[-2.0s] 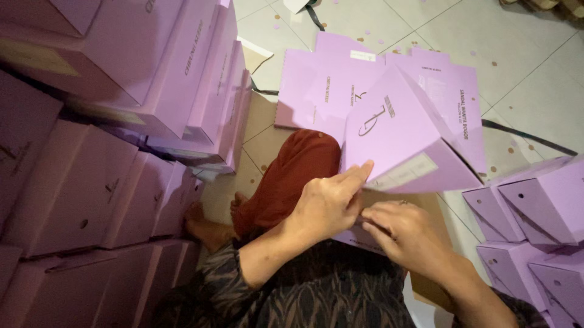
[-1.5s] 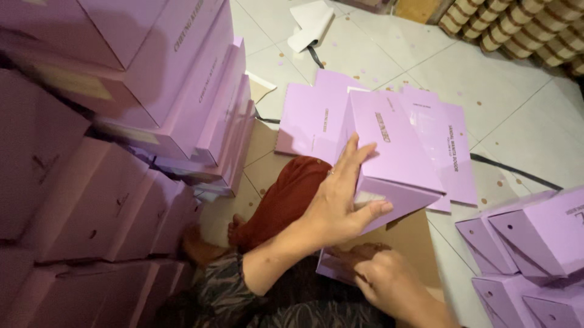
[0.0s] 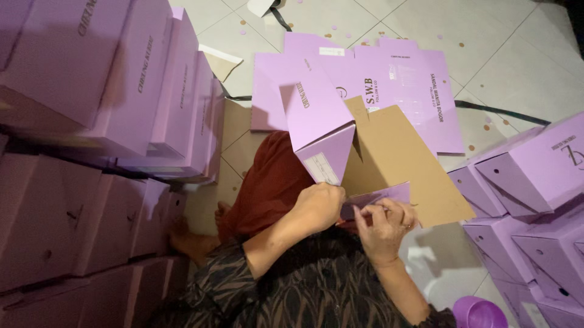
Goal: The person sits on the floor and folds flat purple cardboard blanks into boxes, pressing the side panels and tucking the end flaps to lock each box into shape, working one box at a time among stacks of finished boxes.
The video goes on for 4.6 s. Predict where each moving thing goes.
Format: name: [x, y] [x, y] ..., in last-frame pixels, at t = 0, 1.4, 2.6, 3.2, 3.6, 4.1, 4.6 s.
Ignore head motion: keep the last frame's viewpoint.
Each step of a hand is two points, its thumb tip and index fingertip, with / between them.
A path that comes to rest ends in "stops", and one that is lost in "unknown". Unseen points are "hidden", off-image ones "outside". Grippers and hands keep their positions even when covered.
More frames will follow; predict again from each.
partly folded purple cardboard box: [354, 159] [348, 142] [344, 138] [344, 137] [346, 141] [358, 152] [363, 148]
left hand: [340, 212]/[334, 205] [347, 190]/[341, 193] [339, 200]/[338, 200] [341, 199]/[336, 189] [348, 201]/[346, 195] [366, 208]/[362, 199] [371, 197]/[368, 192]
right hand: [357, 211]/[365, 211] [358, 201]/[355, 205] [341, 205]/[344, 205] [339, 212]/[346, 219] [350, 209]/[349, 210] [375, 216]/[366, 219] [380, 208]/[370, 210]

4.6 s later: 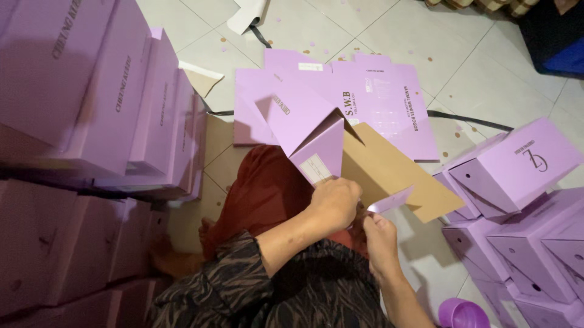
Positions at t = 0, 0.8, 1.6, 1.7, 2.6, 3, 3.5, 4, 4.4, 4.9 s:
partly folded purple cardboard box: [345, 159] [336, 134] [335, 144] [335, 145] [336, 143] [335, 142] [332, 143] [336, 146] [331, 144] [336, 151]
left hand: [355, 206]/[352, 201] [345, 182]/[348, 181] [347, 190]/[347, 185] [347, 190]/[347, 185] [347, 189]/[348, 182] [349, 191]/[348, 185] [346, 188]/[345, 183] [347, 189]/[347, 183] [346, 189]/[344, 183] [338, 220]/[342, 195]
right hand: [364, 216]/[354, 218] [370, 205]/[364, 208] [346, 199]/[349, 209] [346, 199]/[348, 208] [343, 198]/[348, 208] [347, 196]/[346, 203] [345, 198]/[343, 201] [343, 197]/[342, 199] [345, 195]/[343, 199] [342, 205]/[336, 206]

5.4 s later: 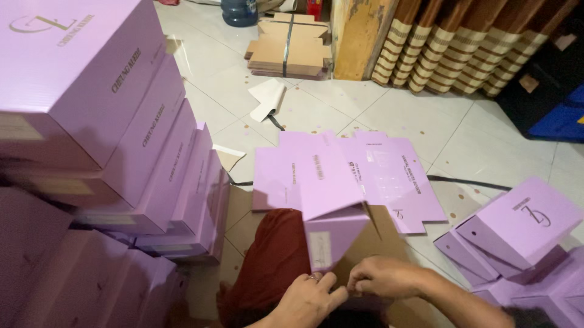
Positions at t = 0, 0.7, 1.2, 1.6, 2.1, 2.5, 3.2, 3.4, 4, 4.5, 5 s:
partly folded purple cardboard box: [342, 230] [349, 242] [347, 244] [365, 242] [387, 240] [401, 233] [383, 229] [375, 232] [376, 229] [317, 227] [319, 247]
left hand: [332, 300]/[337, 293] [327, 322]/[342, 319] [325, 318]/[340, 315] [322, 322]/[337, 317] [330, 317]/[339, 314] [348, 311]/[349, 310] [344, 309]/[342, 306] [345, 308]/[336, 306] [342, 315]/[341, 307] [269, 250]/[266, 242] [230, 236]/[243, 251]
right hand: [358, 284]/[354, 287] [342, 309]/[326, 303] [342, 317]/[327, 307] [345, 309]/[334, 297] [342, 303]/[332, 292] [347, 298]/[337, 289] [346, 298]/[337, 288] [346, 298]/[337, 288] [354, 297]/[346, 286] [509, 271]/[507, 257] [411, 249]/[410, 228]

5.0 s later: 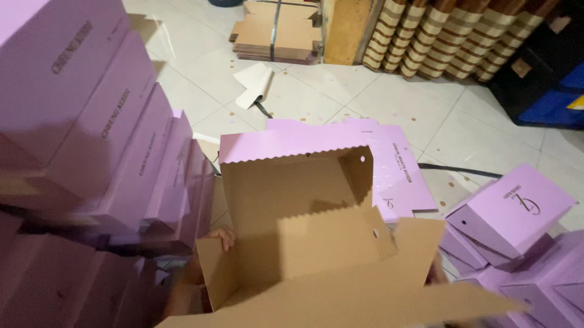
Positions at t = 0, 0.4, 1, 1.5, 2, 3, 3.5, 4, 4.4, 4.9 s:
partly folded purple cardboard box: [308, 239] [303, 254] [312, 235] [316, 252] [315, 254] [330, 227] [336, 230] [327, 224] [328, 216] [320, 206]
left hand: [215, 230]/[229, 245] [228, 237]/[237, 251] [240, 229]/[248, 238] [250, 245]/[257, 249] [250, 246]/[255, 244] [235, 247]/[264, 226] [286, 256]/[281, 213] [322, 273]/[293, 251] [352, 271]/[323, 250] [324, 268]/[324, 260]
right hand: [400, 238]/[400, 217] [378, 323]/[355, 313] outside/[366, 311] outside outside [392, 311]/[406, 262] [389, 315]/[374, 302] [385, 258]/[414, 236] [370, 286]/[415, 247] [377, 256]/[402, 223]

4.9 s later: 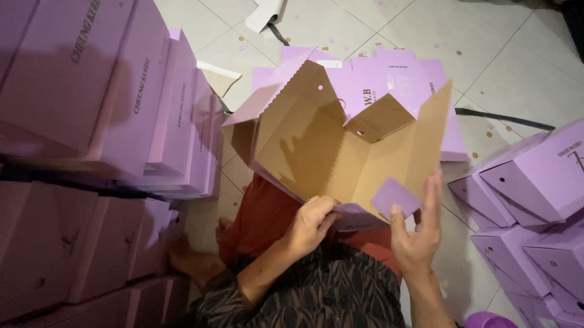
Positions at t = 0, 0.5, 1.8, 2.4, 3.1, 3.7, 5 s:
partly folded purple cardboard box: [339, 153] [326, 160] [426, 191] [425, 186] [432, 193] [435, 207] [410, 167]
left hand: [338, 215]/[339, 208] [345, 228]/[350, 199] [327, 214]/[327, 202] [331, 210]/[327, 190] [329, 216]/[324, 210] [331, 222]/[328, 215] [348, 233]/[323, 165]
right hand: [396, 208]/[430, 177] [368, 232]/[380, 198] [326, 244]/[334, 239] [332, 230]/[331, 223] [339, 218]/[337, 219] [339, 222]/[337, 221] [432, 249]/[424, 246]

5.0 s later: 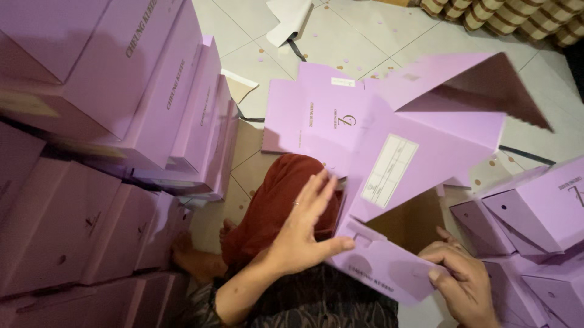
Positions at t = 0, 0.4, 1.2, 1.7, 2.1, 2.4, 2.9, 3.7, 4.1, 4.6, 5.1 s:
partly folded purple cardboard box: [415, 187] [416, 198] [329, 178] [331, 186] [332, 171] [325, 155] [314, 171] stops
left hand: [351, 246]/[331, 177] [350, 243]/[337, 193] [369, 250]/[385, 215] [367, 253]/[358, 248] [376, 255]/[382, 247] [383, 249]/[383, 247] [378, 239]/[370, 234] [374, 247]/[376, 251] [368, 242]/[376, 250] [389, 249]/[386, 248] [382, 242]/[377, 245]
right hand: [431, 270]/[424, 266] [425, 272]/[412, 260] [378, 252]/[371, 241] [376, 263]/[394, 235] [383, 258]/[394, 232] [386, 252]/[408, 221] [382, 247]/[403, 225] [374, 263]/[376, 255] [374, 253]/[381, 256] [384, 262]/[382, 256] [381, 267]/[381, 260]

